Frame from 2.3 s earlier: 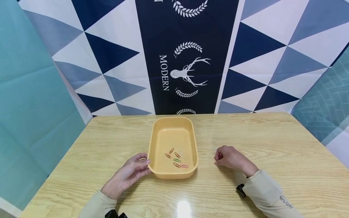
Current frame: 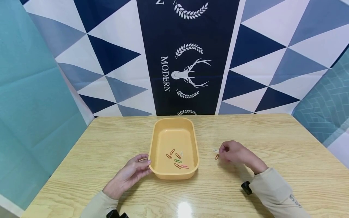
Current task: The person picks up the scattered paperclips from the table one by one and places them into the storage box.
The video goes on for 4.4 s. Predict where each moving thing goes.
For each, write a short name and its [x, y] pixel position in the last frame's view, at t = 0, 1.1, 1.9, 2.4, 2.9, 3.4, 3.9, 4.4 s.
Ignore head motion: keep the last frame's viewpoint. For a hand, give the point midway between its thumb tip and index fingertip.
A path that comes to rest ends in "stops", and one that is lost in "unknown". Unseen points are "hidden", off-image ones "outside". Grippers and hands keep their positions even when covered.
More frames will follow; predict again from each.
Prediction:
pink paperclip: [220, 153] [210, 150] [184, 149] [181, 150] [180, 150] [179, 150] [178, 149] [168, 161]
right hand: [227, 156] [216, 147] [190, 147] [186, 149] [186, 149] [185, 149] [184, 148] [184, 146]

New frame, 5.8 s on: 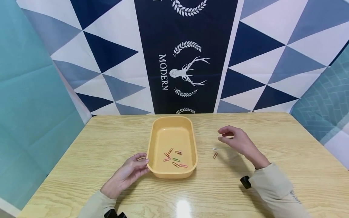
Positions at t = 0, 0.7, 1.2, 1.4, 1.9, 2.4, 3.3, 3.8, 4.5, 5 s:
red paperclip: [215, 156] [215, 156] [214, 157] [216, 156] [219, 154] [222, 152] [222, 152] [221, 150] [215, 141] [195, 140]
right hand: [224, 135] [224, 144] [222, 152] [221, 153] [225, 155] [228, 154] [228, 155] [227, 148] [220, 140] [201, 137]

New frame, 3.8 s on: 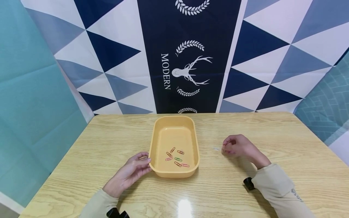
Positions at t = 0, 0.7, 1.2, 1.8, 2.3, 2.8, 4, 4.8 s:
red paperclip: [223, 150] [218, 141] [197, 140] [182, 144] [182, 144] [178, 155] stops
right hand: [229, 148] [223, 140] [203, 137] [188, 142] [188, 143] [188, 141] [211, 131] [222, 141]

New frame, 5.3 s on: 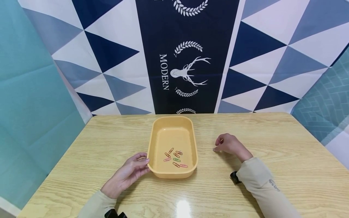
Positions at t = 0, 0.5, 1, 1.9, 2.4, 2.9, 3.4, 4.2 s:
pale blue paperclip: [215, 150] [217, 148] [220, 147] [216, 143] [197, 141] [186, 147] [186, 147] hidden
right hand: [221, 148] [225, 149] [226, 148] [220, 142] [204, 140] [192, 148] stops

